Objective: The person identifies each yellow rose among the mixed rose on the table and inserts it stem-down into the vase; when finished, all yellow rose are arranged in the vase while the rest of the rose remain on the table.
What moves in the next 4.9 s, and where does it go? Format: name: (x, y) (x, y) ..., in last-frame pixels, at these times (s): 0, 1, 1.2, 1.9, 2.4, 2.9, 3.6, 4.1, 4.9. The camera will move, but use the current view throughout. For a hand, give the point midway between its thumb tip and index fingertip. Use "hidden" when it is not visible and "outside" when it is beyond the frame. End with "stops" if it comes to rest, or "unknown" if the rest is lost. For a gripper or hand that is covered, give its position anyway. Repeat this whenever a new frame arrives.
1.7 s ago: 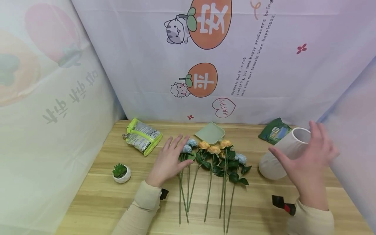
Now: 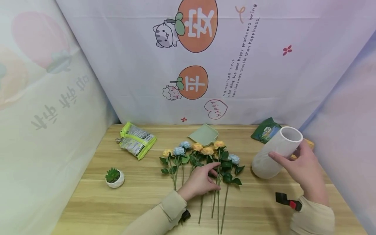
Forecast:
yellow rose: (218, 171) (225, 147) (231, 127) (291, 70) (292, 86) (285, 99) (282, 111) (282, 112) (292, 133)
left hand: (224, 175) (231, 153) (239, 132) (298, 85) (296, 98) (290, 111) (287, 116) (288, 122) (276, 126)

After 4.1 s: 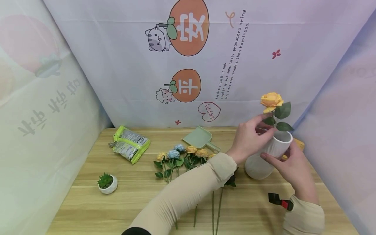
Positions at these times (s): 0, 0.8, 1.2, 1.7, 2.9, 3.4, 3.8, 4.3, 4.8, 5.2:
yellow rose: (273, 114) (283, 134) stops
yellow rose: (201, 155) (201, 155) (201, 155) (201, 155) (199, 181) (199, 180) (200, 181) (200, 181) (201, 176) (210, 154)
left hand: (278, 123) (267, 128) (245, 139) (218, 153) (208, 188) (207, 188) (206, 188) (206, 187) (206, 180) (217, 161)

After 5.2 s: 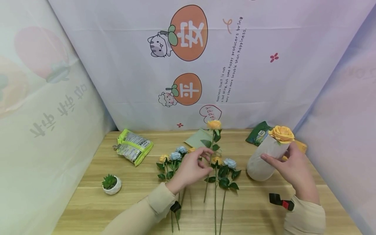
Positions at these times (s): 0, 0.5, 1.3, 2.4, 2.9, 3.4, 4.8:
yellow rose: (211, 155) (241, 117) (262, 86) (272, 95) (272, 106) (271, 114) (271, 116)
left hand: (218, 162) (247, 126) (272, 96) (278, 110) (278, 123) (275, 131) (262, 141)

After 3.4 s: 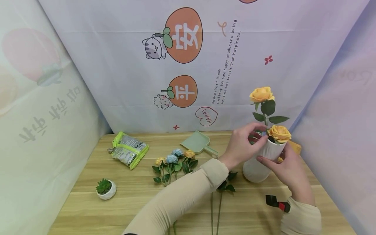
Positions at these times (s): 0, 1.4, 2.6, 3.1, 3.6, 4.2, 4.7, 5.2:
left hand: (271, 133) (258, 143) (227, 172) (222, 180) (221, 190) (220, 199) stops

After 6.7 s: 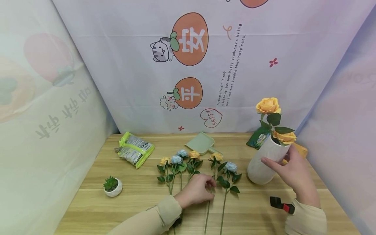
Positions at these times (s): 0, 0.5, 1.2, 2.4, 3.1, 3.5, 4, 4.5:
yellow rose: (211, 189) (215, 177) (225, 145) (274, 104) (278, 107) (275, 115) (273, 123) (272, 126)
left hand: (218, 192) (222, 181) (233, 151) (281, 114) (284, 123) (280, 131) (278, 140) (275, 144)

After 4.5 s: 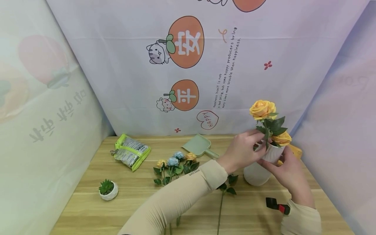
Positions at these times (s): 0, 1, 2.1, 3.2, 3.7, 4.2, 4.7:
yellow rose: (189, 165) (189, 165) (189, 165) (186, 186) (188, 186) (190, 186) (191, 188)
left hand: (270, 144) (253, 157) (207, 181) (191, 195) (194, 197) stops

